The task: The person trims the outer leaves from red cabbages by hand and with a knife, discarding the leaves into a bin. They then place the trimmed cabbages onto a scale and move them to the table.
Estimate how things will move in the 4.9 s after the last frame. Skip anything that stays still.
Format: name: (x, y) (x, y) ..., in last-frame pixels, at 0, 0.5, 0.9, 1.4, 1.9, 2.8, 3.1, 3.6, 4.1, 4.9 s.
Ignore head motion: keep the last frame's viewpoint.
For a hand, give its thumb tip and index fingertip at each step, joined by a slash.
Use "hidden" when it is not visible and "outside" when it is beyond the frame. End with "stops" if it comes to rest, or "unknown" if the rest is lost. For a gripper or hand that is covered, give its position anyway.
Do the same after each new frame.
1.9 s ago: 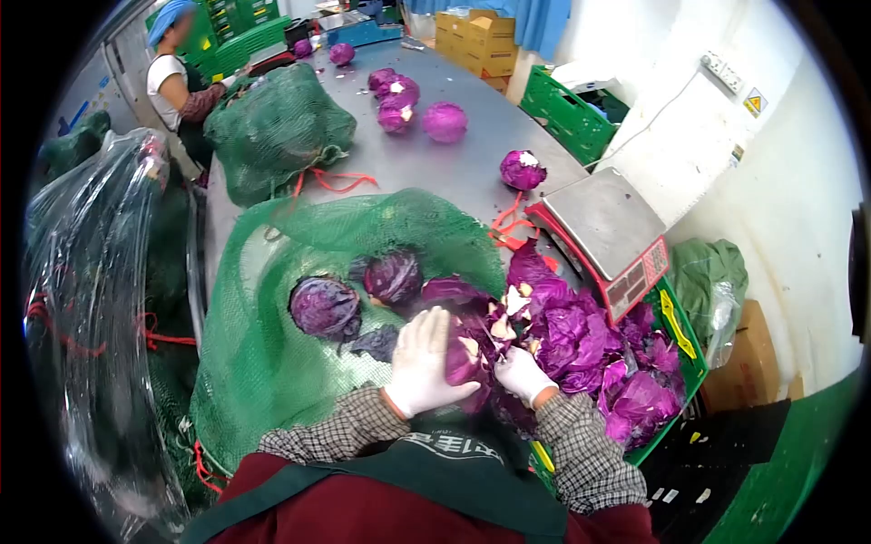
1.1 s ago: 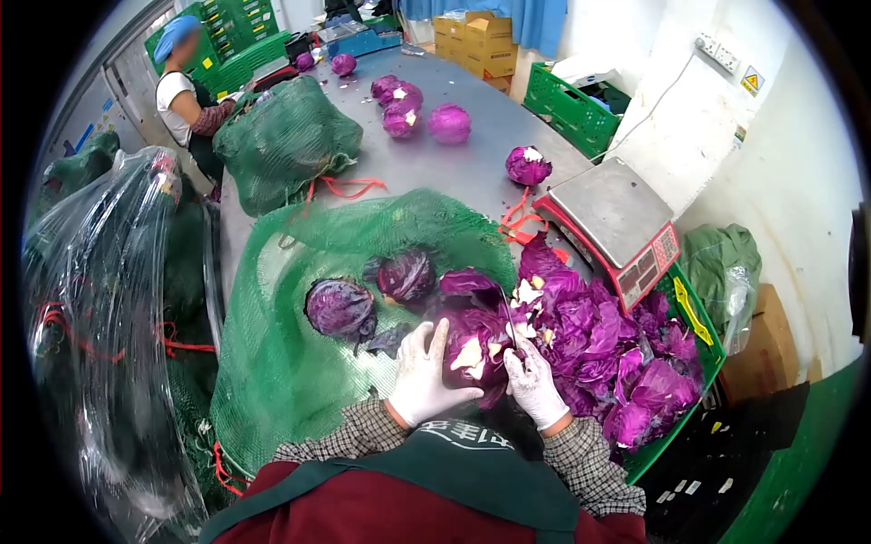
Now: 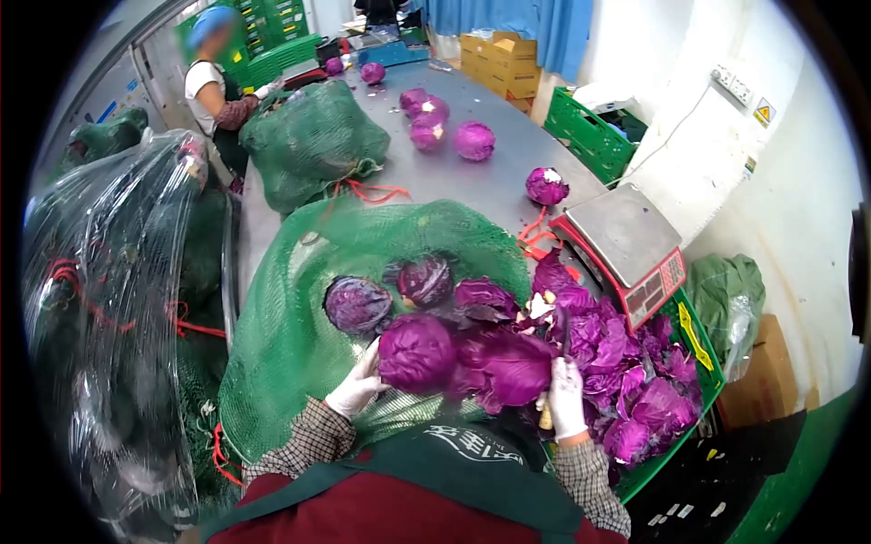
large red cabbage: (416, 354) (488, 364) (518, 358) (526, 367) (475, 347) (503, 359) (524, 375) (531, 378) (519, 382) (528, 374)
curved trimming knife: (563, 343) (628, 389) (548, 350) (566, 323) (705, 387) (628, 370) (575, 358) (539, 358) (576, 327) (551, 371)
left hand: (391, 385)/(390, 333) (488, 397)/(497, 327) (524, 398)/(507, 323) (525, 401)/(515, 335) (467, 372)/(448, 316) (502, 392)/(481, 317) (520, 411)/(507, 328) (532, 411)/(520, 332) (507, 414)/(508, 341) (526, 408)/(525, 329)
right hand: (553, 365)/(551, 362) (637, 380)/(649, 359) (540, 373)/(553, 345) (564, 342)/(565, 336) (696, 385)/(717, 376) (617, 372)/(618, 372) (559, 383)/(583, 350) (543, 380)/(557, 347) (575, 343)/(574, 337) (549, 395)/(570, 365)

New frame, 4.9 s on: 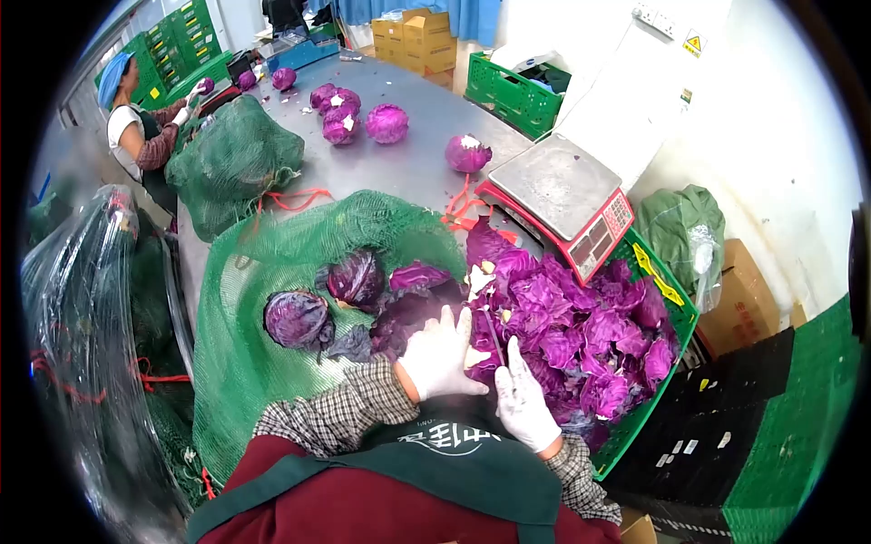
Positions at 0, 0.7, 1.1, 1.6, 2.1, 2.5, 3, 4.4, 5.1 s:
large red cabbage: (474, 354) (478, 360) (413, 373) (422, 370) (420, 369) (390, 369) (407, 354) (405, 369) (374, 354)
curved trimming knife: (497, 345) (534, 318) (615, 319) (460, 335) (431, 337) (571, 322) hidden hidden (590, 300)
left hand: (481, 389)/(460, 307) (492, 396)/(472, 322) (409, 418)/(383, 339) (418, 419)/(390, 337) (439, 411)/(399, 334) (390, 407)/(361, 342) (423, 391)/(382, 311) (416, 409)/(385, 339) (345, 330)/(375, 314)
right hand: (500, 372)/(516, 336) (531, 343)/(535, 330) (598, 332)/(606, 322) (443, 375)/(458, 347) (452, 368)/(450, 348) (556, 340)/(558, 339) (422, 370)/(415, 335) (406, 347)/(411, 334) (563, 337)/(575, 311)

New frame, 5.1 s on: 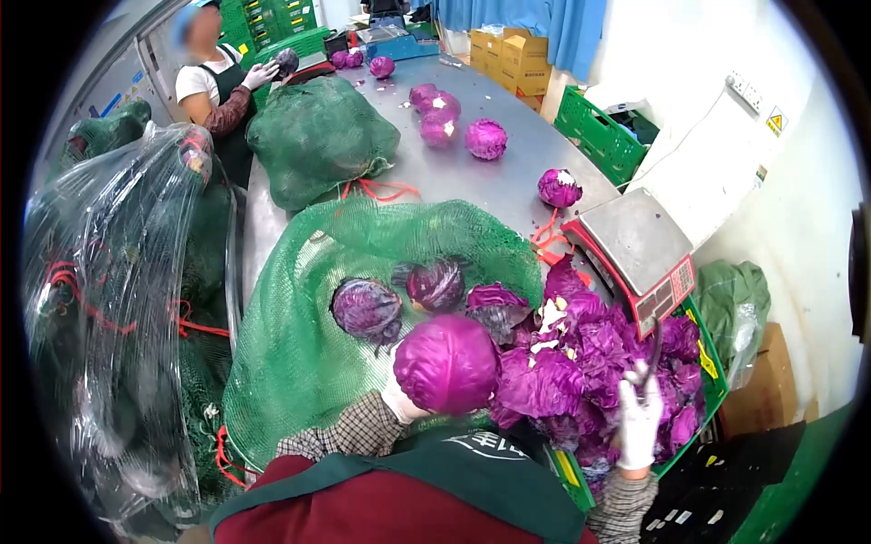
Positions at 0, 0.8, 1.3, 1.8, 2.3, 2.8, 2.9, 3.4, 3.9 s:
large red cabbage: (446, 363) (484, 356) (497, 349) (492, 357) (442, 381) (453, 390) (448, 391) (488, 388) (506, 385)
curved trimming knife: (653, 356) (511, 344) (517, 338) (536, 298) (578, 336) (573, 372) (532, 366) (548, 362) (559, 397)
left hand: (423, 333)/(459, 326) (491, 400)/(464, 321) (508, 372)/(481, 307) (506, 396)/(495, 337) (444, 394)/(414, 343) (460, 400)/(442, 361) (449, 401)/(439, 359) (476, 408)/(496, 339) (493, 398)/(509, 336)
right hand: (623, 386)/(637, 363) (498, 375)/(510, 341) (511, 355)/(520, 327) (540, 332)/(539, 318) (576, 363)/(572, 358) (565, 392)/(573, 364) (520, 397)/(522, 367) (529, 401)/(538, 365) (547, 401)/(547, 373)

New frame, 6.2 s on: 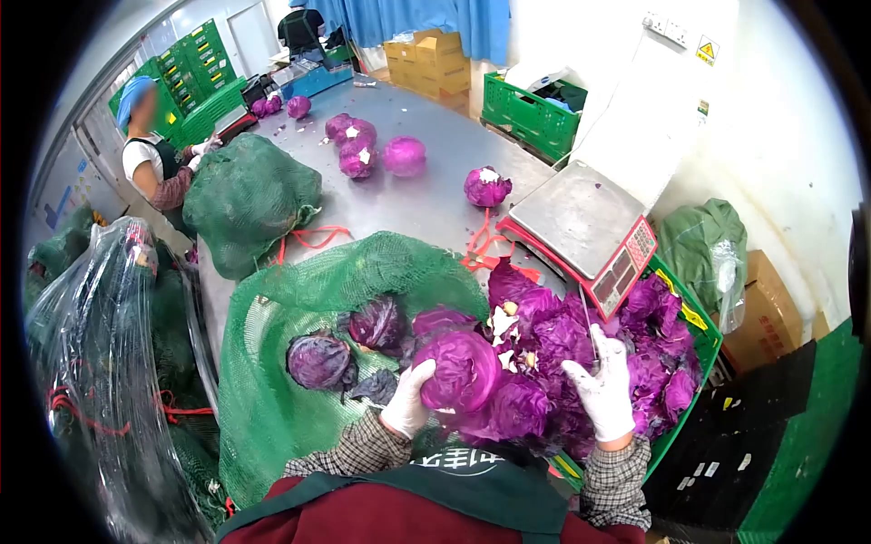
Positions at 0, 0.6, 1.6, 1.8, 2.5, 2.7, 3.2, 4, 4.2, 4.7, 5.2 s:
large red cabbage: (456, 371) (459, 362) (446, 354) (471, 381) (475, 440) (477, 440) (467, 427) (522, 355) (544, 335) (557, 309) (573, 214)
curved trimming knife: (591, 336) (503, 348) (523, 375) (496, 378) (525, 414) (546, 388) (614, 404) (561, 391) (605, 353) (617, 350) (616, 399)
left hand: (434, 362)/(451, 347) (433, 357)/(455, 341) (439, 354)/(438, 331) (467, 375)/(467, 350) (479, 406)/(491, 415) (479, 408)/(491, 412) (449, 393)/(477, 399) (496, 338)/(513, 326) (522, 340)/(518, 298) (534, 284)/(549, 280) (573, 197)/(553, 195)
right hand: (567, 361)/(587, 332) (487, 386)/(484, 380) (495, 413)/(502, 387) (503, 407)/(504, 368) (508, 419)/(504, 410) (515, 417)/(513, 411) (572, 444)/(562, 442) (542, 386)/(549, 379) (559, 379)/(594, 346) (578, 373)/(575, 356) (592, 419)/(608, 395)

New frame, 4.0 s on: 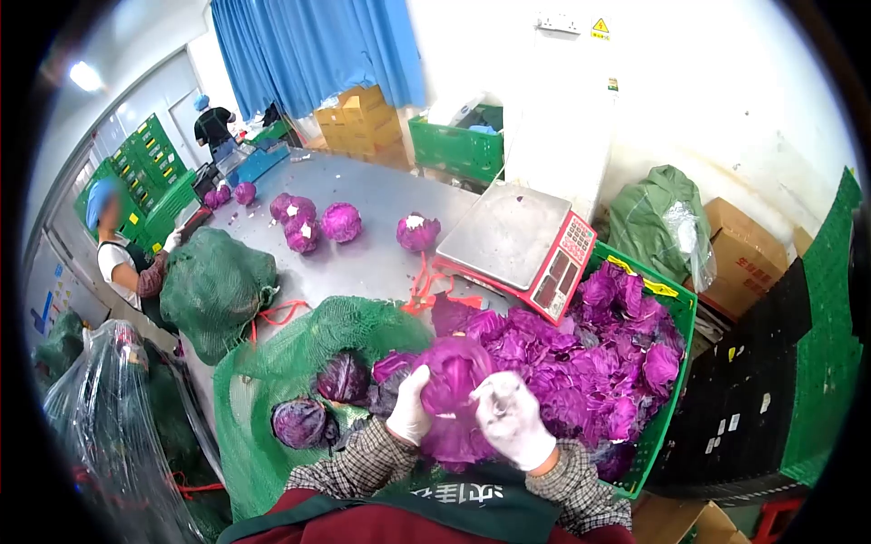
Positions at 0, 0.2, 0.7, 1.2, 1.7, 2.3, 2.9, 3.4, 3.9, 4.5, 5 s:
large red cabbage: (453, 377) (468, 355) (478, 328) (490, 234) (485, 234) (486, 232) (447, 218) (327, 223) (293, 251) (298, 258) (298, 258)
curved trimming knife: (498, 401) (531, 356) (544, 349) (576, 394) (507, 413) (538, 227) (505, 269) (448, 313) (454, 316) (462, 314) (456, 311)
left hand: (426, 367)/(448, 353) (451, 364)/(445, 327) (448, 311)/(472, 303) (485, 218)/(472, 222) (461, 218)/(431, 203) (490, 273)/(480, 205) (437, 221)/(431, 202) (298, 228)/(320, 219) (310, 244)/(275, 261) (252, 261)/(247, 259) (328, 359)/(315, 359)
right hand: (480, 400)/(480, 392) (492, 391)/(516, 352) (510, 381)/(499, 366) (556, 420)/(565, 393) (489, 450)/(478, 446) (531, 272)/(527, 253) (489, 307)/(488, 295) (443, 337)/(444, 337) (445, 333)/(448, 343) (463, 342)/(456, 336) (454, 341)/(459, 341)

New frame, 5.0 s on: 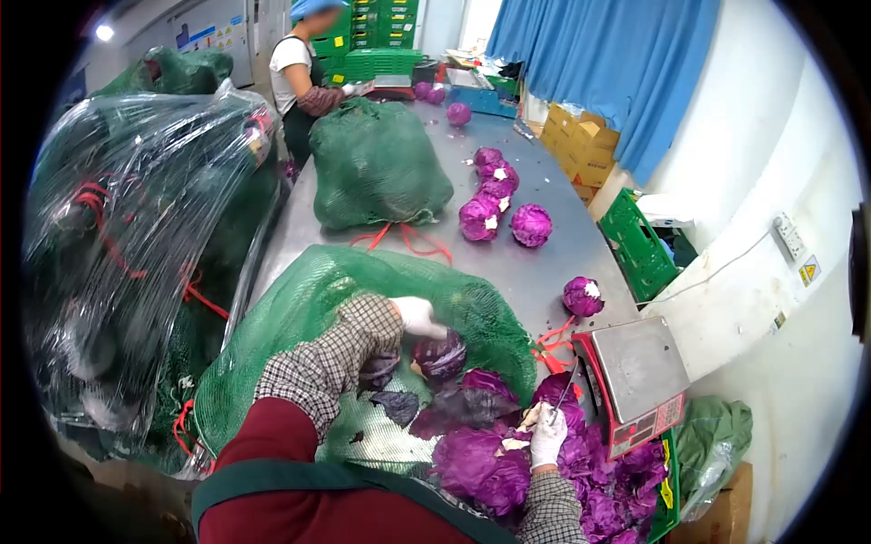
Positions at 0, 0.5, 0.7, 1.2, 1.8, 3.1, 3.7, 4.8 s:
curved trimming knife: (565, 389) (561, 395) (562, 394) (559, 393) (454, 466) (563, 429) (479, 440) (633, 495)
grayish purple cabbage: (377, 364) (377, 364) (377, 364) (411, 422) (429, 440) (438, 440) (461, 448) (453, 454)
left hand: (446, 333)/(429, 317) (482, 300)/(475, 281) (407, 338)/(398, 303) (405, 444)/(409, 386) (429, 466)/(423, 411) (443, 467)/(442, 401) (467, 470)/(464, 412) (437, 478)/(454, 428)
right hand: (542, 409)/(543, 410) (543, 409)/(539, 412) (544, 408)/(544, 411) (542, 411)/(539, 405) (453, 484)/(460, 474) (525, 455)/(536, 440) (474, 457)/(487, 432) (603, 511)/(631, 495)

